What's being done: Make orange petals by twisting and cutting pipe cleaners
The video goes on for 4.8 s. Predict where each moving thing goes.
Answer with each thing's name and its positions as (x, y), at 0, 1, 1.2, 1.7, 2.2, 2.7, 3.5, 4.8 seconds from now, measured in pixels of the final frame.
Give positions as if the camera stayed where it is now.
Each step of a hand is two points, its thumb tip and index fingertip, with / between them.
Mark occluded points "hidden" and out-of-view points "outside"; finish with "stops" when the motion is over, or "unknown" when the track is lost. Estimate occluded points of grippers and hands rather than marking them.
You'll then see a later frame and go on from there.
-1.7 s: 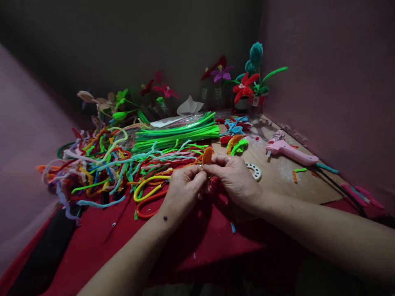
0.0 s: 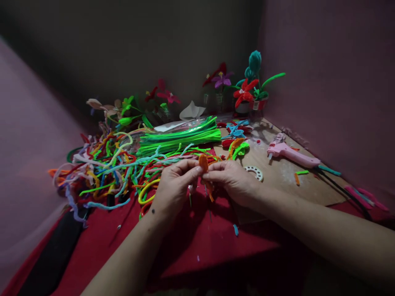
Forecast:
folded orange pipe cleaner petal: (205, 170) (197, 165) (196, 164) (197, 165) (211, 191) (208, 189) (190, 158) (229, 149)
left hand: (203, 167)/(203, 171) (206, 167)/(201, 168) (204, 167)/(202, 170) (203, 169)/(202, 171) (217, 187)/(214, 188) (215, 183)/(211, 187) (195, 164)/(189, 168) (210, 147)/(207, 150)
right hand: (203, 179)/(207, 184) (201, 181)/(208, 188) (201, 183)/(208, 189) (204, 166)/(204, 168) (207, 168)/(206, 175) (207, 163)/(206, 172) (206, 167)/(208, 174) (191, 209)/(202, 211)

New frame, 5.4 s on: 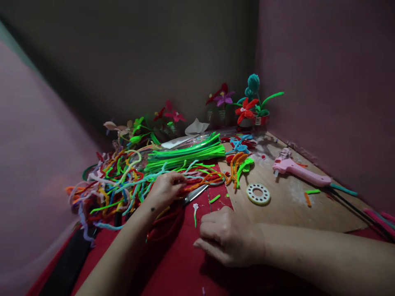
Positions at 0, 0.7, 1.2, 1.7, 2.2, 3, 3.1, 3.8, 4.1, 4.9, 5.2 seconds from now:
long orange pipe cleaner: (199, 183) (202, 179) (206, 176) (207, 179) (220, 188) (233, 158) (239, 155) (233, 149) (236, 150) (246, 157) (222, 151)
left hand: (187, 185)/(189, 185) (191, 186)/(192, 191) (188, 188)/(189, 193) (201, 189)/(199, 196) (210, 198)/(208, 202) (215, 202)/(214, 210) (217, 204)/(214, 212) (208, 196)/(208, 199) (205, 194)/(206, 197) (205, 195)/(206, 197) (205, 198)/(205, 197)
right hand: (198, 247)/(210, 250) (194, 222)/(205, 232) (199, 188)/(193, 183) (221, 158)/(216, 167) (231, 145)/(224, 147) (223, 157)/(219, 162) (227, 152)/(225, 158) (207, 184)/(207, 185) (208, 184)/(209, 182) (206, 190)/(207, 190) (204, 194)/(204, 191)

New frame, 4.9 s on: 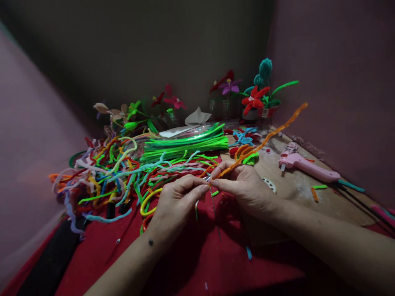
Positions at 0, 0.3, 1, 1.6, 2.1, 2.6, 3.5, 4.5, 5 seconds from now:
long orange pipe cleaner: (259, 146) (232, 139) (231, 146) (245, 136) (238, 146) (228, 154) (225, 159) (226, 161) (229, 159)
scissors with yellow and red handles: (157, 201) (157, 201) (157, 201) (181, 196) (165, 187) (189, 190) (193, 193) (186, 190) (193, 196)
left hand: (210, 187)/(211, 188) (211, 189)/(210, 189) (209, 194)/(208, 197) (172, 204)/(174, 202) (166, 203)/(159, 189) (185, 204)/(194, 181) (176, 206)/(194, 182) (177, 203)/(188, 180) (182, 208)/(190, 180)
right hand: (212, 181)/(213, 181) (211, 186)/(210, 182) (210, 186)/(214, 191) (218, 168)/(218, 169) (221, 166)/(221, 167) (225, 173)/(222, 172) (226, 177)/(223, 178) stops

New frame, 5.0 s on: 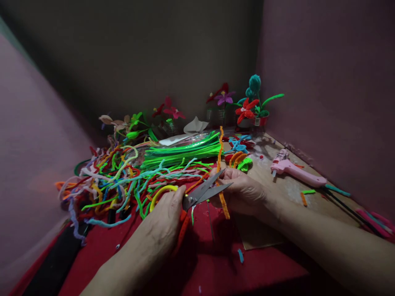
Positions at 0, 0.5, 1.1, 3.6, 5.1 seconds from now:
scissors with yellow and red handles: (188, 201) (189, 202) (175, 192) (185, 207) hidden
left hand: (179, 214)/(186, 187) (175, 214)/(189, 189) (168, 210)/(173, 193) (167, 217)/(185, 196) unknown
right hand: (217, 182)/(215, 183) (214, 183)/(216, 175) (215, 178)/(215, 176) (214, 190)/(212, 192) (214, 192)/(213, 195)

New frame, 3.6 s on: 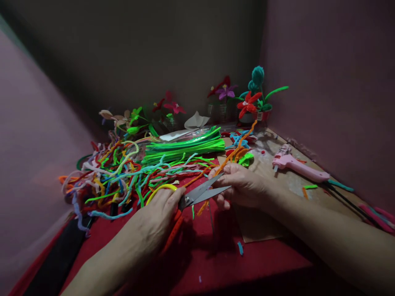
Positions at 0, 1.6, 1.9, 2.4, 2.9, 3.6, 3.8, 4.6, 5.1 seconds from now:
long orange pipe cleaner: (225, 161) (222, 166) (220, 167) (219, 171) (217, 174) (222, 164) (236, 160) (225, 155) (218, 184)
scissors with yellow and red handles: (185, 201) hidden (180, 204) (184, 206) (182, 208) (171, 185) (179, 187) stops
right hand: (215, 184)/(213, 186) (215, 186)/(213, 189) (217, 188)/(216, 192) (217, 190)/(221, 198) (217, 192)/(222, 200) (212, 184)/(212, 184) (211, 187)/(213, 186) (221, 156)/(223, 160) (218, 160)/(219, 165)

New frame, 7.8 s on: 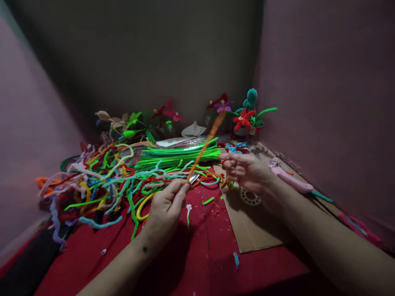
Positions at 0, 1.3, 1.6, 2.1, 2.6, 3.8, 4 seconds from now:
long orange pipe cleaner: (206, 146) (197, 207) (196, 204) (194, 185) (194, 191) (177, 181) (177, 181)
left hand: (190, 188)/(193, 192) (178, 176)/(176, 181) (191, 186)/(193, 179) (183, 178)/(182, 171) (200, 195)/(200, 192) (194, 186)/(194, 196) (193, 187)/(192, 196)
right hand: (230, 153)/(227, 155) (201, 191)/(198, 196) (196, 199)/(198, 210) (197, 198)/(196, 208) (196, 198)/(194, 209) (203, 188)/(200, 204) (202, 197)/(199, 204)

